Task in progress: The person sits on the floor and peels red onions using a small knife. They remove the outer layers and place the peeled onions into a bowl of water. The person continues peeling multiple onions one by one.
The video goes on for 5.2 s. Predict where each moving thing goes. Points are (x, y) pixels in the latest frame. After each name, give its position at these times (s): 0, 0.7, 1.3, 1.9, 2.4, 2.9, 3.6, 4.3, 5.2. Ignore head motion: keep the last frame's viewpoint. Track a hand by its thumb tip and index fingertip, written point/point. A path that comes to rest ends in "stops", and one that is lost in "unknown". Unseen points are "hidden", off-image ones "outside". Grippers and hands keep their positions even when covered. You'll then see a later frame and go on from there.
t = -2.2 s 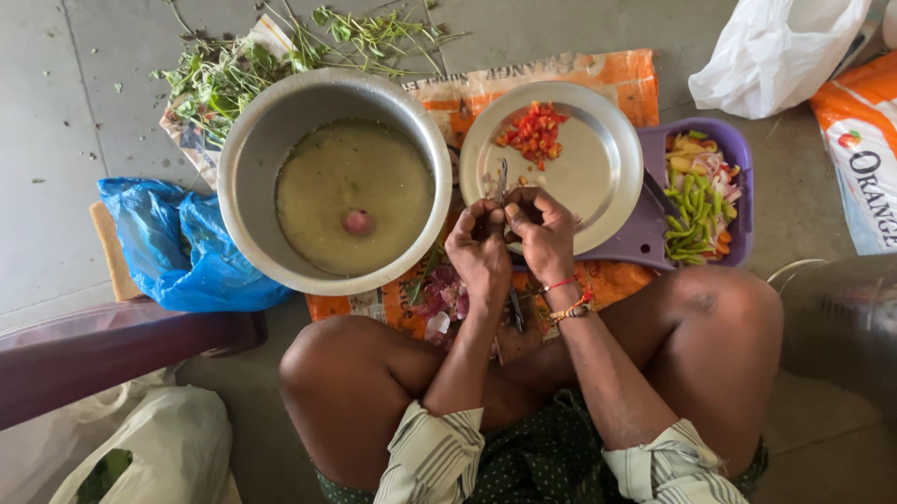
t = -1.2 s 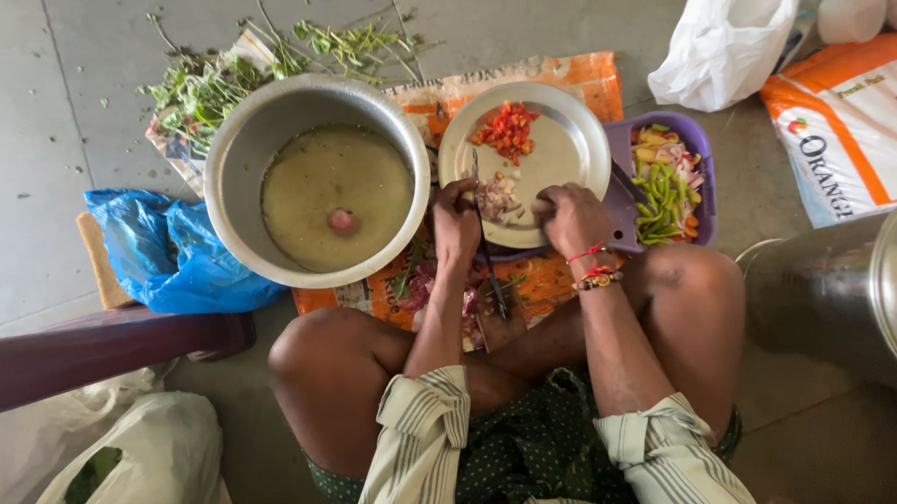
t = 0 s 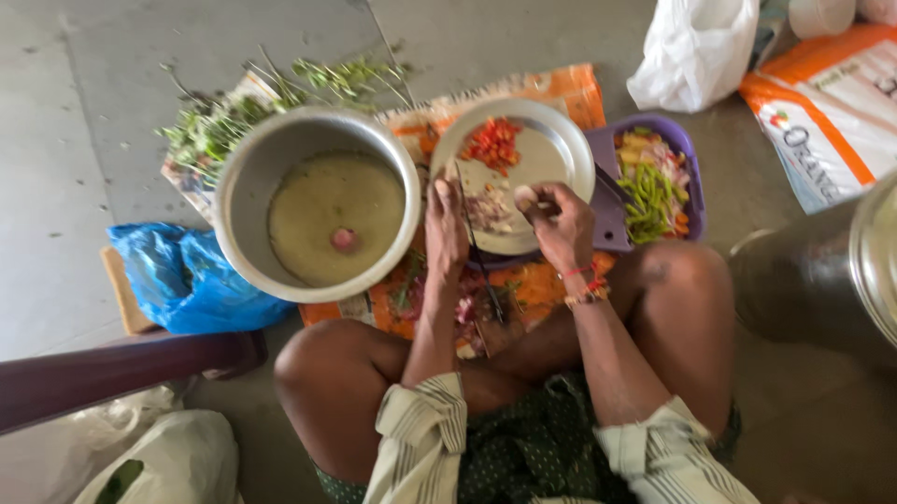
pale cut onion piece: (526, 197) (486, 215) (464, 221) (462, 220) (467, 231) (461, 210) (471, 213) (466, 209) (462, 211)
left hand: (443, 185)/(442, 168) (482, 226)/(471, 212) (460, 227)/(454, 217) (461, 223)/(454, 214) (459, 230)/(459, 234) (449, 214)/(450, 214) (452, 219)/(451, 208) (459, 211)/(457, 205) (452, 211)/(455, 205)
right hand: (521, 198)/(530, 189) (488, 226)/(486, 201) (472, 226)/(470, 211) (469, 221)/(467, 212) (473, 226)/(472, 224) (477, 220)/(472, 209) (481, 221)/(476, 203) (472, 206)/(471, 203) (475, 208)/(469, 201)

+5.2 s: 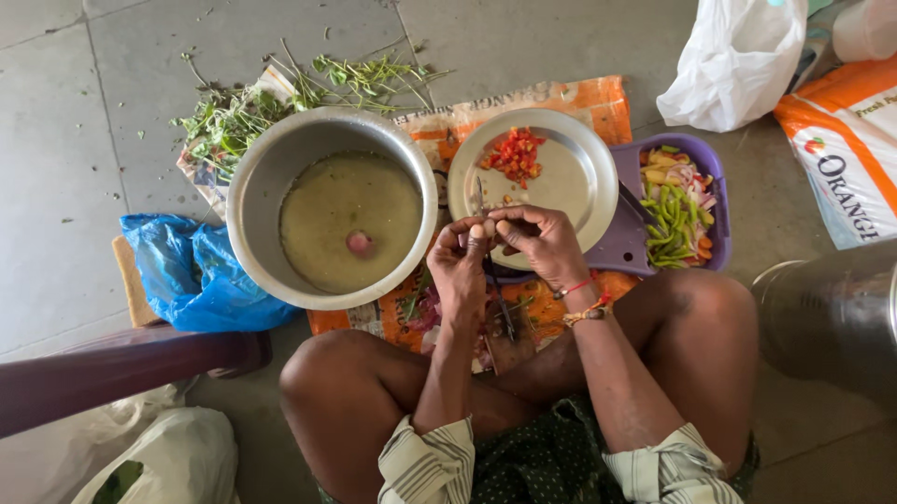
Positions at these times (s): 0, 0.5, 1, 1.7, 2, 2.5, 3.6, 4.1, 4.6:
pale cut onion piece: (489, 225) (492, 225) (483, 237) (488, 233) (480, 233) (494, 221) (494, 245) (496, 233) (491, 236)
left hand: (479, 225)/(482, 219) (486, 223)/(488, 221) (485, 228)/(487, 222) (479, 231)/(479, 223) (482, 228)/(476, 222) (490, 224)/(486, 215) (470, 241)/(453, 213) (492, 236)/(490, 224) (484, 236)/(483, 230)
right hand: (502, 224)/(496, 215) (499, 223)/(498, 219) (523, 219)/(515, 202) (500, 228)/(495, 218) (518, 221)/(509, 206) (499, 222)/(497, 215) (495, 250)/(493, 231) (499, 230)/(497, 225) (499, 235)/(498, 224)

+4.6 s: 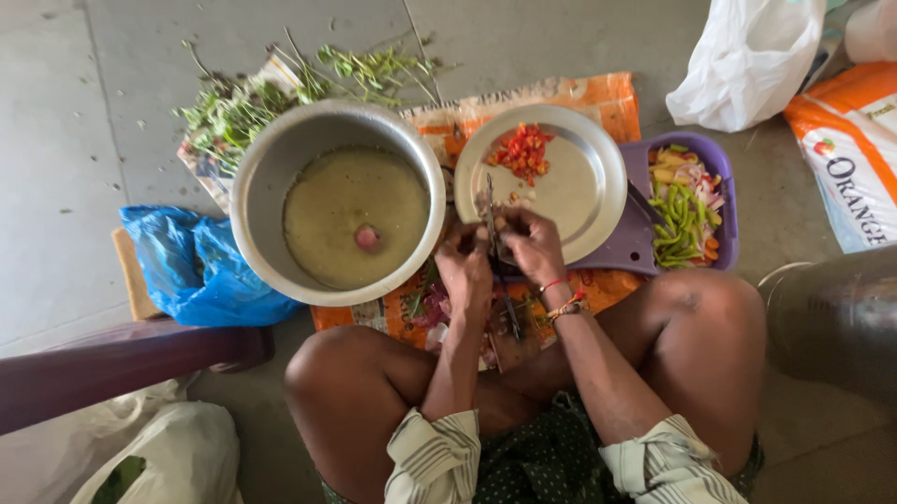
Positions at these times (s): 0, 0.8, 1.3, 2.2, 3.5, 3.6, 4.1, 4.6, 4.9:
right hand: (499, 227)/(497, 217) (494, 210)/(495, 208) (514, 213)/(510, 202) (501, 214)/(500, 209) (507, 226)/(502, 211) (515, 223)/(508, 206) (500, 224)/(497, 214) (498, 226)/(498, 217) (515, 228)/(507, 212)

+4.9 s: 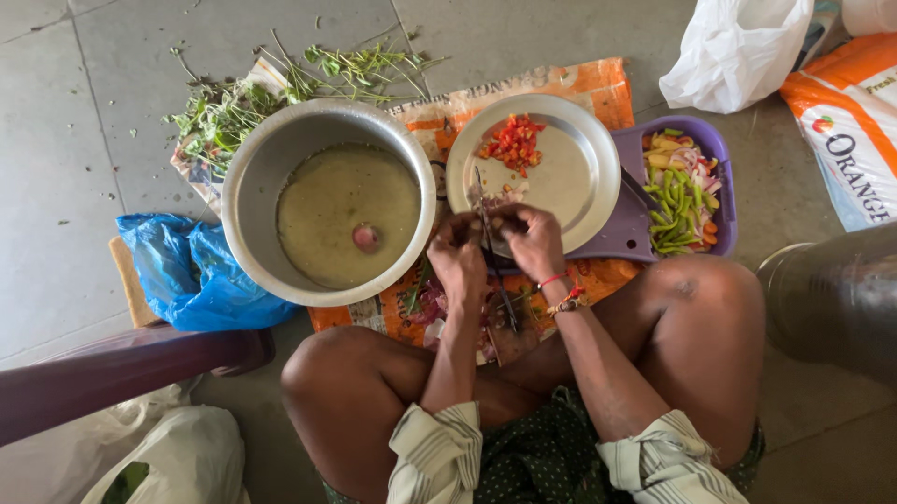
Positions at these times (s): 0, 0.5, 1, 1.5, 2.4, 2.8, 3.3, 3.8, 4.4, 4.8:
small whole red onion: (366, 238) (366, 238) (366, 238) (364, 230) (359, 215) (345, 202) (340, 208) (334, 197) (326, 208) (333, 208)
strip of pink onion peel: hidden hidden hidden hidden hidden hidden hidden hidden (334, 231) (350, 207)
left hand: (474, 229)/(472, 218) (462, 215)/(457, 190) (470, 232)/(464, 219) (362, 238)/(365, 226) (362, 233)/(348, 190) (351, 218)/(339, 180) (344, 220)/(335, 186) (313, 207)/(337, 185) (293, 194)/(325, 187) (291, 191)/(339, 189)
right hand: (502, 228)/(493, 212) (493, 232)/(491, 217) (515, 226)/(512, 215) (542, 221)/(537, 210) (378, 231)/(359, 208) (352, 198)/(344, 190) (338, 196)/(340, 191) (331, 201)/(331, 200) (353, 219)/(345, 221) (363, 174)/(361, 180)

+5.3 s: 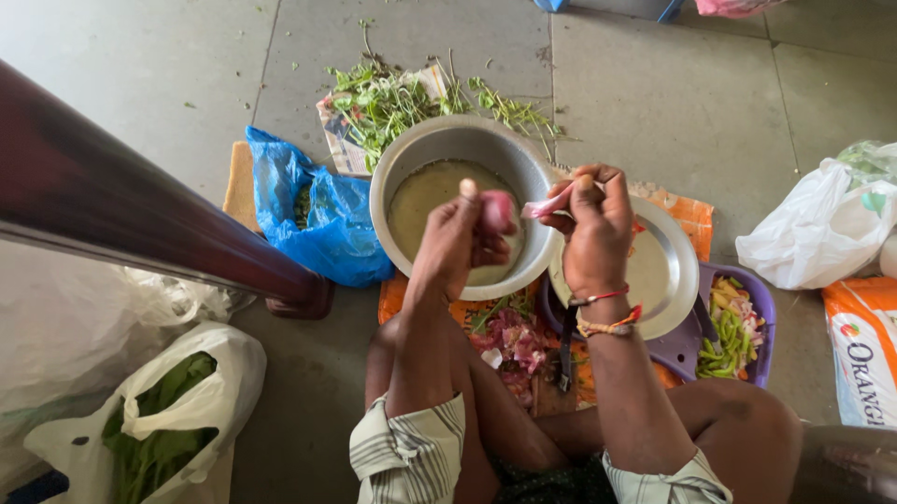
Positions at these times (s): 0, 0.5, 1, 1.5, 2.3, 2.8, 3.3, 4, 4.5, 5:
small whole red onion: (495, 211) (483, 201) (516, 213) (521, 216) (526, 222) (530, 228) (529, 229) (543, 241) (541, 241) (518, 212)
left hand: (464, 184)/(499, 201) (453, 186)/(486, 183) (496, 204)/(510, 201) (510, 210)/(515, 213) (517, 214)/(529, 219) (517, 215)/(531, 224) (519, 217)/(532, 215) (525, 228)/(547, 241) (536, 250)/(540, 216) (523, 231)/(510, 192)
right hand: (583, 183)/(575, 183) (518, 309)/(517, 304) (518, 244)/(531, 212) (538, 216)/(543, 218) (535, 246)/(532, 224) (533, 247)/(541, 235) (539, 239)/(548, 232) (573, 213)/(586, 210) (572, 212)/(586, 212) (570, 238)/(575, 233)

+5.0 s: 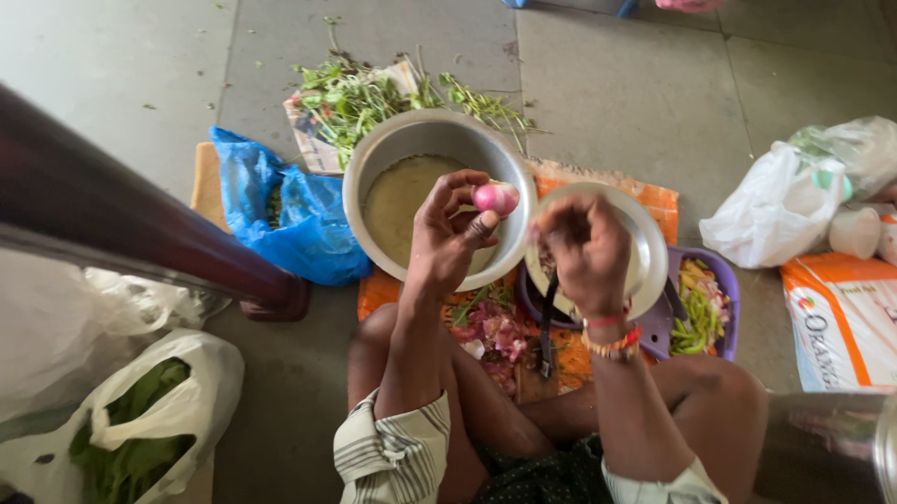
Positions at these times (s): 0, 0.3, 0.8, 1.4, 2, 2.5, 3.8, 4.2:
small whole red onion: (495, 199) (486, 187) (492, 197) (523, 259) (519, 260) (517, 257) (524, 265) (523, 268)
left hand: (500, 216)/(486, 179) (486, 212)/(469, 171) (496, 222)/(484, 175) (520, 281)/(525, 243) (517, 282)/(521, 245) (518, 268)/(517, 240) (522, 283)/(524, 248) (521, 285)/(521, 251)
right hand: (547, 221)/(552, 215) (493, 314)/(493, 304) (515, 299)/(511, 286) (530, 279)/(541, 254) (527, 277)/(540, 266) (534, 278)/(539, 273) (532, 284)/(543, 276) (538, 275)/(547, 271)

